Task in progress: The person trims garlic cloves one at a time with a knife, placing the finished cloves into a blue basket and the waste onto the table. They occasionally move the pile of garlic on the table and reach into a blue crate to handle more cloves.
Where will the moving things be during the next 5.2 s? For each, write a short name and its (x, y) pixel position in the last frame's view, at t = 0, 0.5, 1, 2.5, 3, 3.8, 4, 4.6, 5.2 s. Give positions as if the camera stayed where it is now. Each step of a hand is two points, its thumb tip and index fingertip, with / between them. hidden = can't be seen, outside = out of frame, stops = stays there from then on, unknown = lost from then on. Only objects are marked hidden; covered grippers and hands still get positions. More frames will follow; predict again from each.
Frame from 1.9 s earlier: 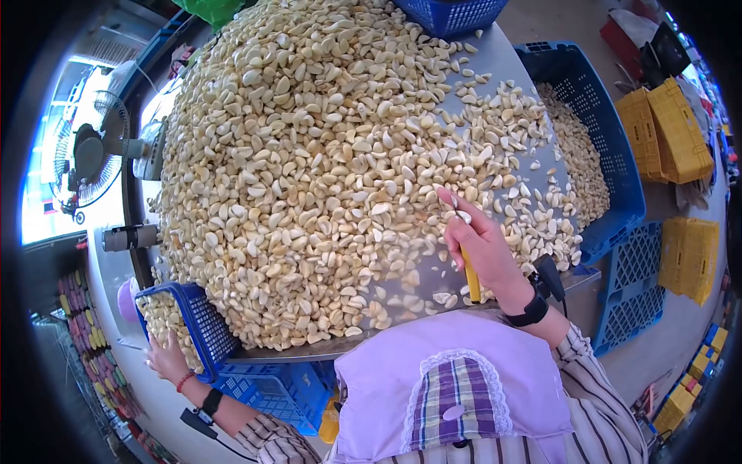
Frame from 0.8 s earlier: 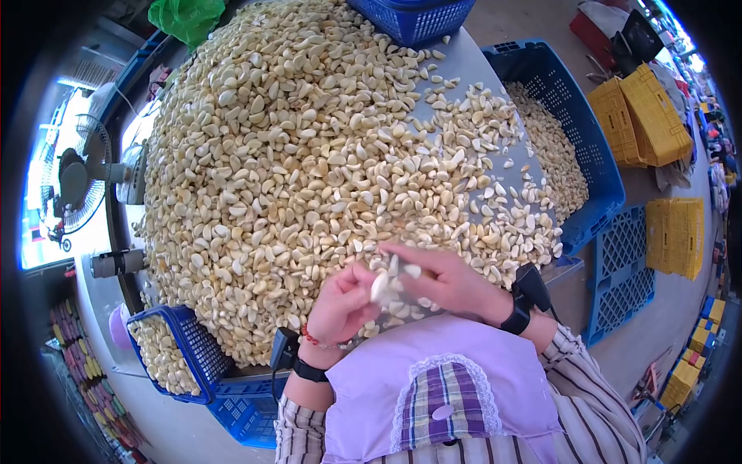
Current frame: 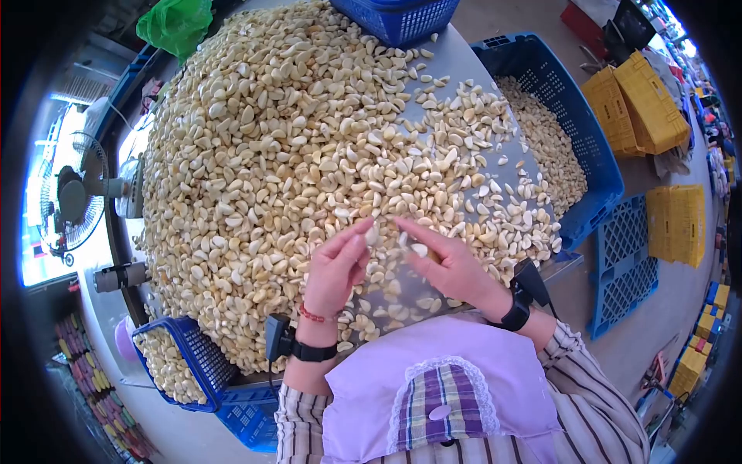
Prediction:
yellow utility knife: (429, 255) (430, 276) (447, 271) (452, 262) (421, 243) (449, 261) (448, 262) (393, 252) (470, 262)
peeled garlic clove: (371, 235) (369, 264) hidden hidden hidden hidden hidden hidden hidden
peeled garlic clove: hidden hidden hidden (354, 127) (391, 230) hidden hidden hidden hidden
peeled garlic clove: hidden hidden hidden hidden hidden hidden (330, 197) (378, 248) hidden
left hand: (361, 243)/(363, 218) (365, 262)/(366, 244) (335, 177)/(322, 173) (352, 139)/(349, 122) (389, 242)/(389, 223) (304, 176)/(303, 175) (320, 194)/(326, 200) (362, 241)/(375, 244) (249, 300)/(265, 283)
right hand: (411, 255)/(403, 218) (403, 264)/(386, 230) (417, 243)/(408, 209) (426, 217)/(419, 190) (401, 242)/(391, 201) (424, 215)/(409, 193) (420, 228)/(411, 198) (399, 267)/(378, 231) (441, 223)/(434, 191)

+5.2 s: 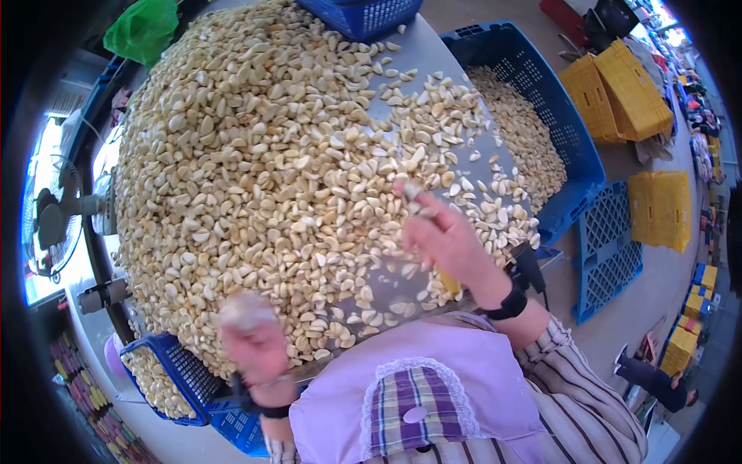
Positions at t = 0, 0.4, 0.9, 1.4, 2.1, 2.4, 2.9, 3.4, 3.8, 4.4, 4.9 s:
yellow utility knife: (441, 267) (499, 269) (505, 195) (476, 245) (476, 245) (476, 245) (476, 245) (476, 245) (476, 245) (453, 222) (507, 217)
left hand: (218, 322)/(231, 303) (128, 372)/(123, 379) (246, 295)/(224, 255) (423, 363)/(341, 253) (322, 300)/(292, 265) (409, 294)/(389, 262) (496, 231)/(475, 213) (508, 216)/(486, 202) (485, 242)/(471, 223) (321, 292)/(309, 271) (437, 217)/(438, 209)
right hand: (404, 233)/(397, 198) (449, 275)/(425, 254) (499, 200)/(514, 168) (375, 274)/(345, 270) (565, 186)/(570, 162) (552, 200)/(546, 184) (507, 160)/(498, 156) (504, 97)/(500, 84) (527, 151)/(521, 142) (462, 252)/(454, 209) (520, 199)/(507, 183)

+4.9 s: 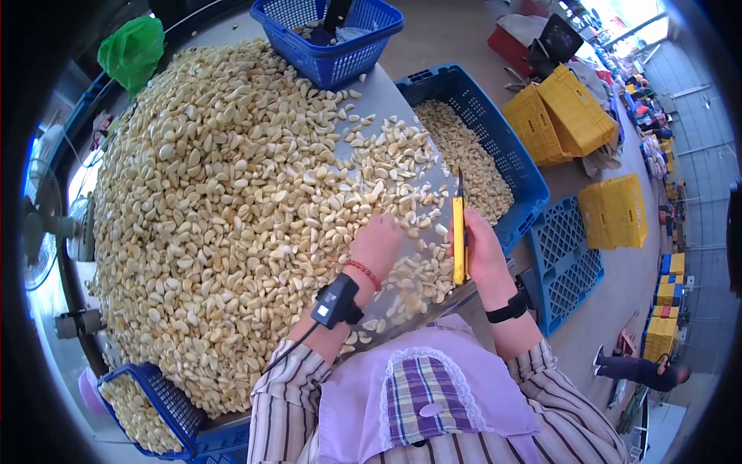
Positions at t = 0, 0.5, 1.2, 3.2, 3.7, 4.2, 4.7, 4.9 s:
yellow utility knife: (458, 232) (451, 255) (417, 249) hidden (369, 268) (386, 235) (412, 290) (412, 289)
left hand: (398, 238)/(398, 232) (345, 239)/(345, 237) (251, 191)/(259, 186) unknown
right hand: (466, 213)/(454, 203) (460, 215)/(442, 210) (413, 208)/(396, 203) unknown

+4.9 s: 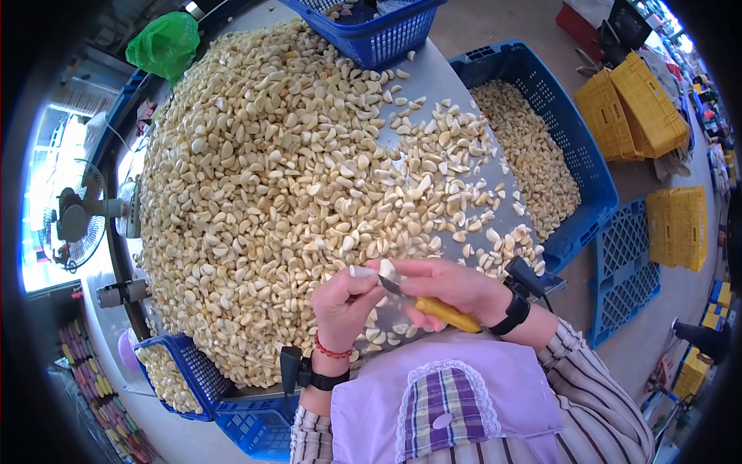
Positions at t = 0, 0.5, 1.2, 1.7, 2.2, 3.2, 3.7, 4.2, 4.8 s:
yellow utility knife: (438, 311) (487, 253) (478, 256) (442, 283) (438, 260) (519, 240) (506, 254) (461, 248) (467, 265)
peeled garlic clove: hidden hidden hidden (392, 234) (401, 236) (420, 246) hidden hidden hidden
left hand: (381, 288)/(369, 288) (345, 231)/(342, 222) (357, 177)/(347, 174) (384, 241)/(386, 236) (388, 249)/(394, 242) (434, 255)/(437, 260) (426, 195)/(419, 193) (424, 237)/(424, 226) (320, 152)/(323, 142)
right hand: (402, 282)/(377, 269) (476, 194)/(456, 194) (472, 200)/(449, 201) (410, 259)/(398, 226) (414, 266)/(411, 206) (525, 181)/(507, 172) (508, 197)/(491, 188) (435, 247)/(434, 203) (448, 216)/(435, 197)

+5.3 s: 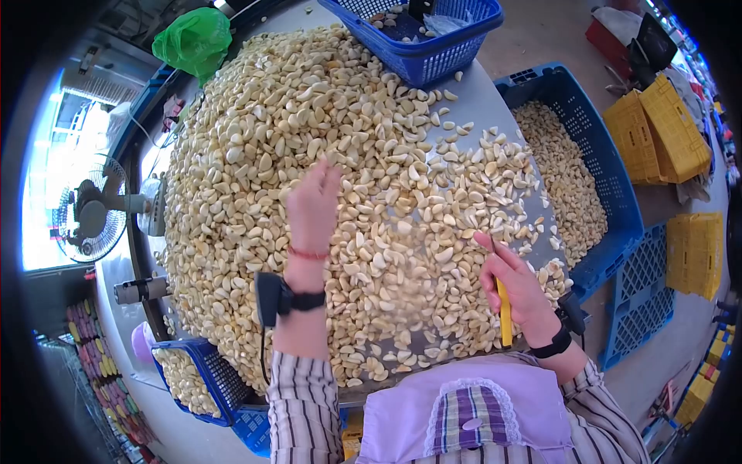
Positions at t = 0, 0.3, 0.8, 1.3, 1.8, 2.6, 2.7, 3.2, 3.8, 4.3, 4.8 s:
yellow utility knife: (503, 304) (502, 309) (451, 287) (458, 308) (496, 310) (497, 331) (504, 317) (502, 301) (494, 315) (496, 323) (445, 321)
peeled garlic clove: hidden hidden (410, 262) (436, 292) hidden hidden hidden hidden hidden hidden hidden
left hand: (343, 179)/(334, 166) (327, 153)/(323, 152) (401, 267)/(406, 255) (422, 302)/(422, 301) (405, 233)/(405, 227) (412, 304)/(422, 290) (373, 260)/(393, 252) (404, 224)/(405, 214) (357, 228)/(365, 227) (375, 210)/(369, 204) (401, 294)/(405, 286)
right hand: (491, 258)/(477, 239) (486, 264)/(474, 243) (433, 301)/(432, 241) (439, 322)/(431, 265) (476, 263)/(465, 240) (461, 299)/(443, 269) (476, 278)/(458, 251) (478, 276)/(471, 241) (471, 272)/(457, 244) (474, 279)/(462, 251) (426, 334)/(432, 269)

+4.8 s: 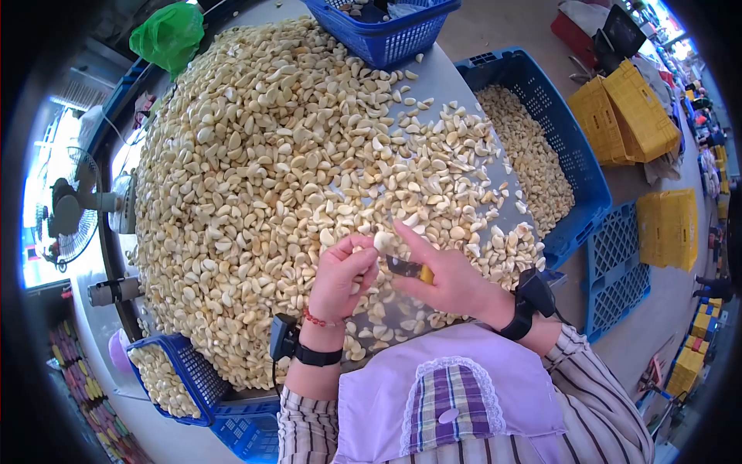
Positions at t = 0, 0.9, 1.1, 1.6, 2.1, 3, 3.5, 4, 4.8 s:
yellow utility knife: (417, 271) (454, 288) (453, 287) (415, 278) (437, 299) (453, 281) (443, 275) (436, 261) (448, 282)
peeled garlic clove: hidden hidden hidden (339, 256) (300, 265) hidden hidden hidden hidden
left hand: (371, 250)/(374, 243) (140, 364)/(136, 364) (184, 310)/(180, 312) (342, 264)/(342, 250) (294, 264)/(314, 256) (318, 198)/(311, 187) (315, 160)/(305, 159) (326, 214)/(334, 212) (355, 187)/(346, 185)
right hand: (400, 286)/(400, 221) (442, 243)/(429, 219) (441, 242)/(427, 220) (395, 283)/(390, 241) (402, 271)/(387, 242) (426, 242)/(414, 218) (415, 250)/(407, 219) (412, 261)/(405, 226) (424, 241)/(410, 217)

